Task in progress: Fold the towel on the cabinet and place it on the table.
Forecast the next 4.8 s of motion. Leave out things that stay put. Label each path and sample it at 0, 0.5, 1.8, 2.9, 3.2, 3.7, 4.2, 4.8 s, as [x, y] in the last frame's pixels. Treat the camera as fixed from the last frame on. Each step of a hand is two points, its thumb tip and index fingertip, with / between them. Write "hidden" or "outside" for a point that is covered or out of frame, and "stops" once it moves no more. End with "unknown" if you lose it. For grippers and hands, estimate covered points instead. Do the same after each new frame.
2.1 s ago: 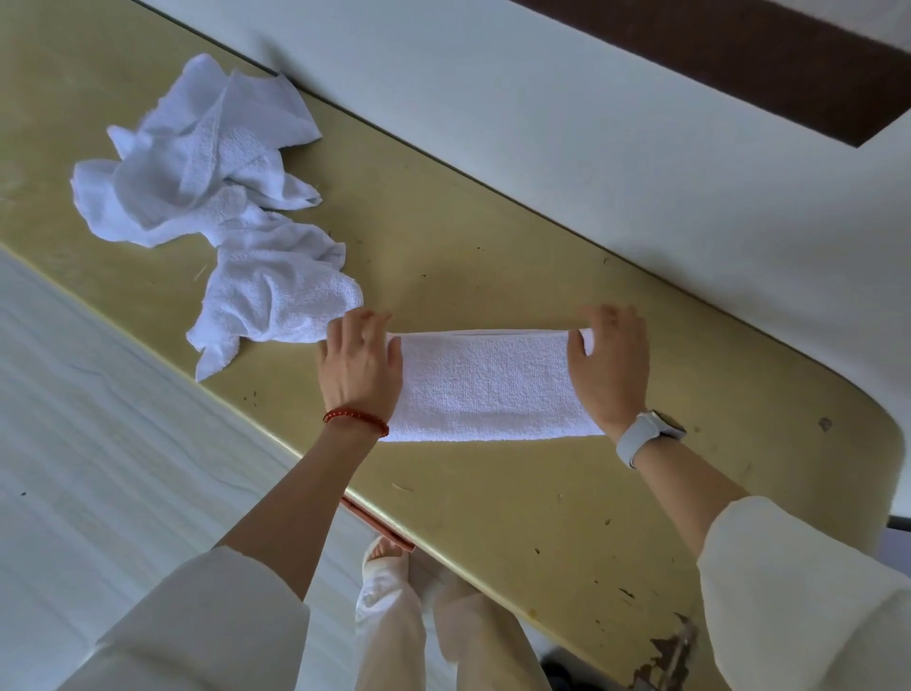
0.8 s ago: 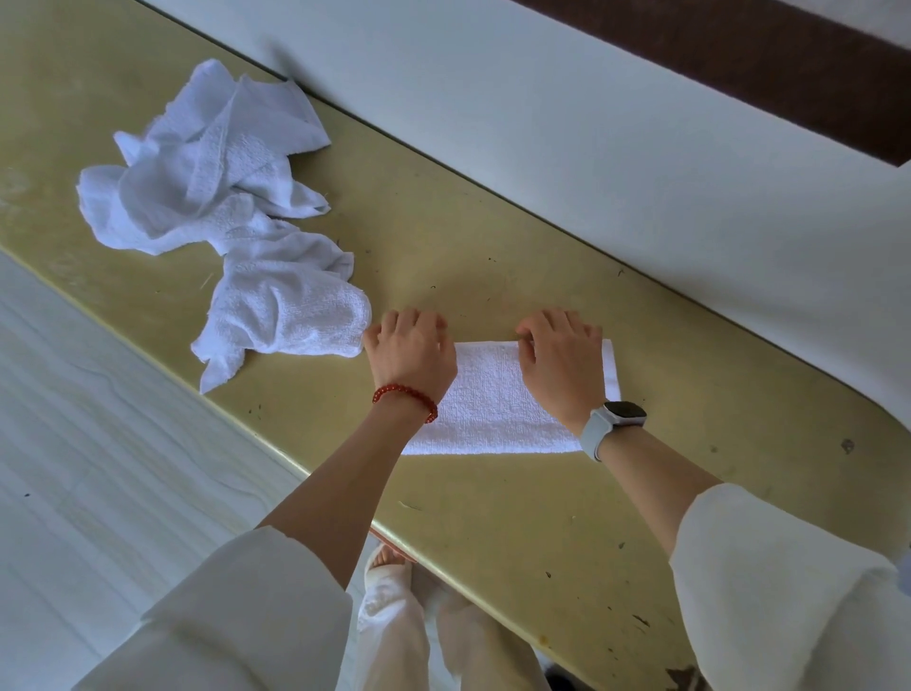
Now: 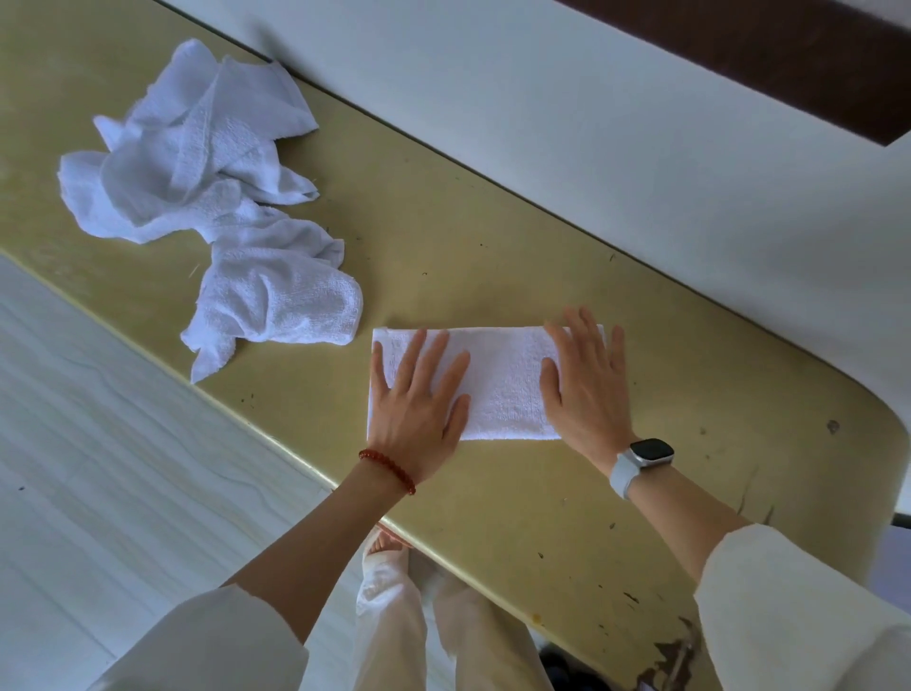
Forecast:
small white towel: [495, 383] [491, 339] [506, 364] [501, 387] [500, 383] [498, 378] stops
left hand: [460, 391]/[458, 358] [461, 349]/[457, 335] [451, 459]/[476, 447] [436, 344]/[438, 345] [434, 335]/[439, 338] [427, 354]/[422, 353] [461, 405]/[441, 381] [468, 391]/[463, 363]
right hand: [548, 357]/[549, 331] [575, 434]/[563, 407] [567, 472]/[550, 456] [539, 326]/[543, 345] [539, 320]/[543, 333] [548, 362]/[541, 336] [501, 404]/[484, 351] [495, 398]/[493, 353]

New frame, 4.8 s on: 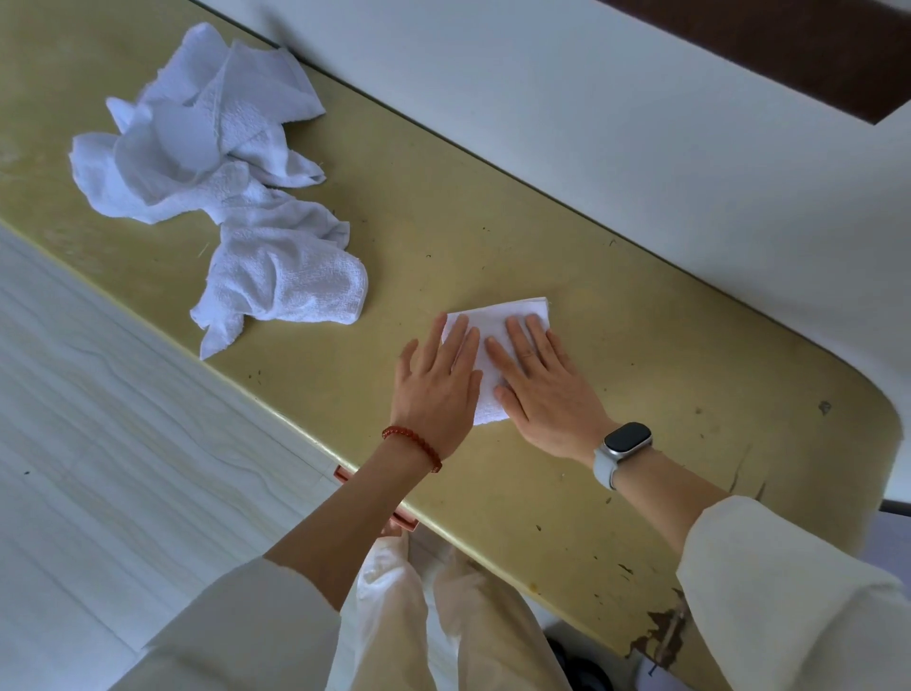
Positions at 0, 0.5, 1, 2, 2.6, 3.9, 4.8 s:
small white towel: [494, 356] [495, 362] [501, 360] [321, 338] outside hidden outside
left hand: [470, 369]/[465, 343] [491, 390]/[457, 337] [492, 388]/[456, 338] [318, 362]/[335, 302] outside unknown
right hand: [496, 376]/[495, 334] [523, 371]/[513, 346] [538, 342]/[546, 350] [400, 301]/[374, 294] outside unknown

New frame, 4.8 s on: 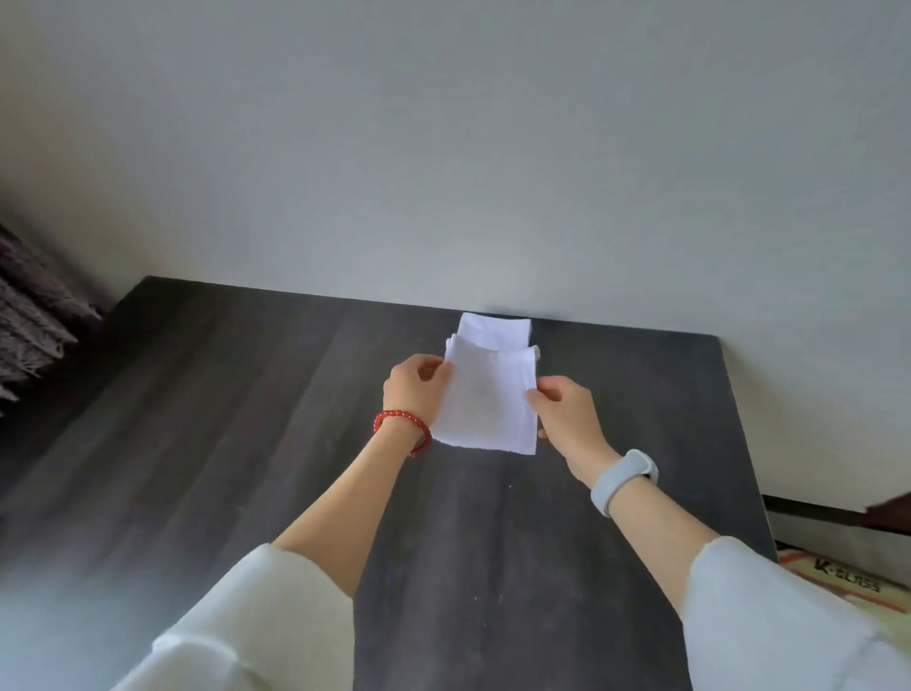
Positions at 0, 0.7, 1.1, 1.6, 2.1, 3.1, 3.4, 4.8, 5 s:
small white towel: [488, 398] [485, 330] [485, 328] [476, 334] [476, 334] hidden hidden hidden hidden
left hand: [446, 362]/[450, 360] [462, 313]/[465, 315] [465, 321]/[471, 309] [479, 337]/[477, 311] [594, 321]/[597, 305] unknown
right hand: [534, 398]/[536, 407] [527, 334]/[521, 331] [519, 330]/[525, 303] [502, 340]/[515, 314] [693, 359]/[677, 351] unknown

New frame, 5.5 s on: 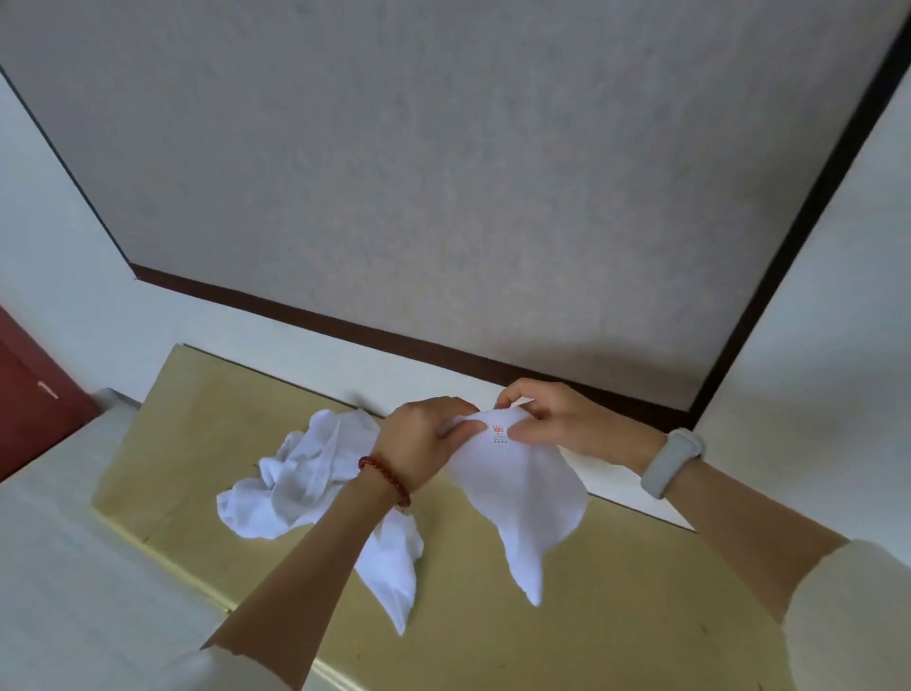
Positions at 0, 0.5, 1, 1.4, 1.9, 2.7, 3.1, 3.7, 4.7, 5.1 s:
small white towel with logo: [520, 487] [529, 438] [554, 545] [552, 674] [556, 644] [555, 646] [550, 650] [549, 640] stops
left hand: [481, 418]/[479, 412] [477, 366]/[473, 375] [478, 590]/[488, 594] [480, 677]/[482, 675] [486, 569]/[485, 561] [485, 574]/[476, 559] [485, 583]/[474, 561] [482, 554]/[480, 555] [463, 620]/[459, 623] [543, 634]/[536, 602]
right hand: [508, 435]/[498, 421] [614, 393]/[624, 408] [635, 609]/[631, 611] outside [642, 615]/[633, 616] [641, 621]/[640, 608] [544, 596]/[543, 596] [546, 584]/[542, 587] [512, 615]/[504, 582] [583, 632]/[592, 601]

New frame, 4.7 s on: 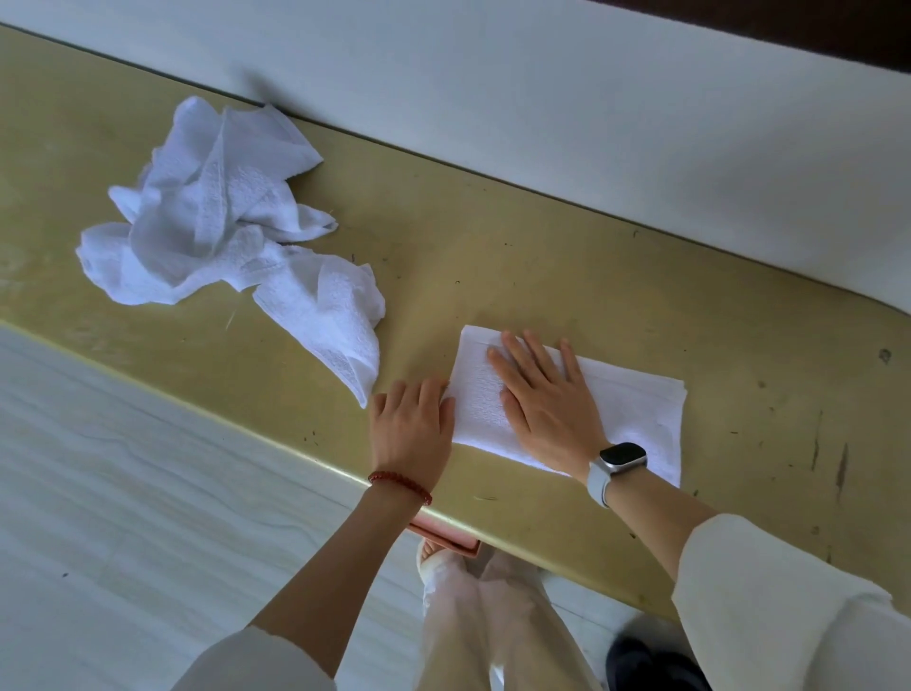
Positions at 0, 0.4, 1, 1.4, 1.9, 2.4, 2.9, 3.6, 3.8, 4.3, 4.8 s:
small white towel with logo: [562, 409] [559, 410] [557, 413] [556, 411] [558, 408] [566, 368] [561, 364] [601, 411] [605, 401] [597, 383] [593, 379]
left hand: [442, 398]/[438, 399] [548, 408]/[539, 370] [562, 415]/[553, 365] [563, 413]/[553, 365] [598, 475]/[610, 432] [550, 452]/[543, 428] [544, 477]/[555, 440] [549, 478]/[542, 471] [562, 400]/[545, 408] [561, 320]/[553, 341] [554, 315]/[541, 334]
right hand: [508, 387]/[498, 350] [602, 405]/[616, 367] [670, 398]/[674, 397] [679, 386]/[671, 382] [677, 422]/[664, 378] [642, 490]/[625, 471] [637, 469]/[627, 466] [647, 463]/[631, 454] [656, 403]/[645, 374] [664, 336]/[655, 343] [658, 332]/[652, 334]

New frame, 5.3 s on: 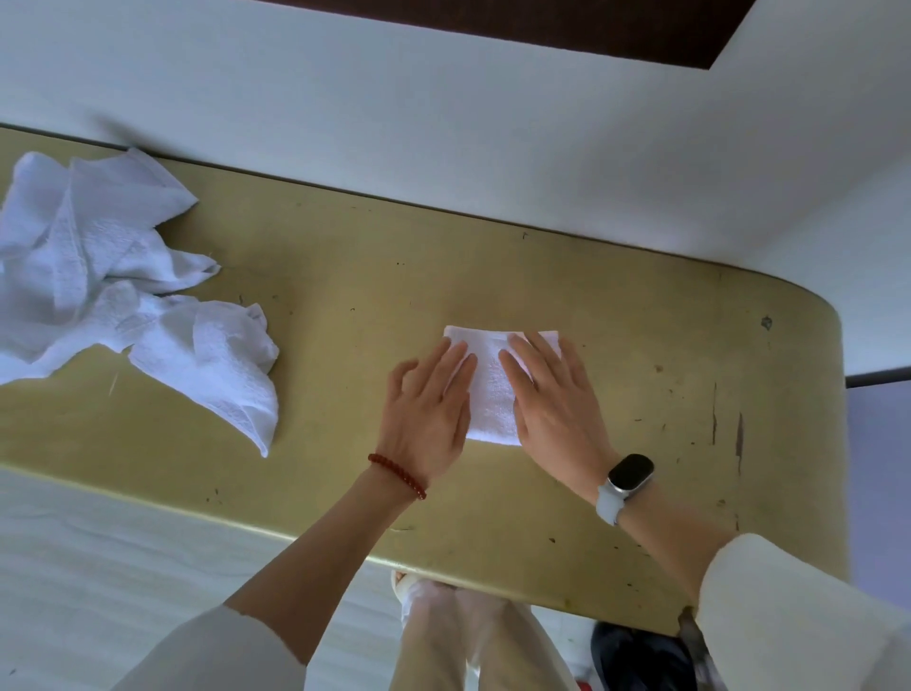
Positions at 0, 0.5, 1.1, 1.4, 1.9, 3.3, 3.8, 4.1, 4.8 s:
small white towel with logo: [495, 386] [497, 389] [498, 390] [497, 386] [387, 383] hidden hidden hidden hidden
left hand: [458, 389]/[467, 362] [474, 399]/[457, 368] [458, 400]/[442, 369] [465, 404]/[448, 361] [375, 407]/[380, 382] unknown
right hand: [524, 386]/[511, 354] [512, 391]/[519, 348] [550, 374]/[564, 376] [542, 367]/[548, 366] [409, 354]/[411, 352] unknown

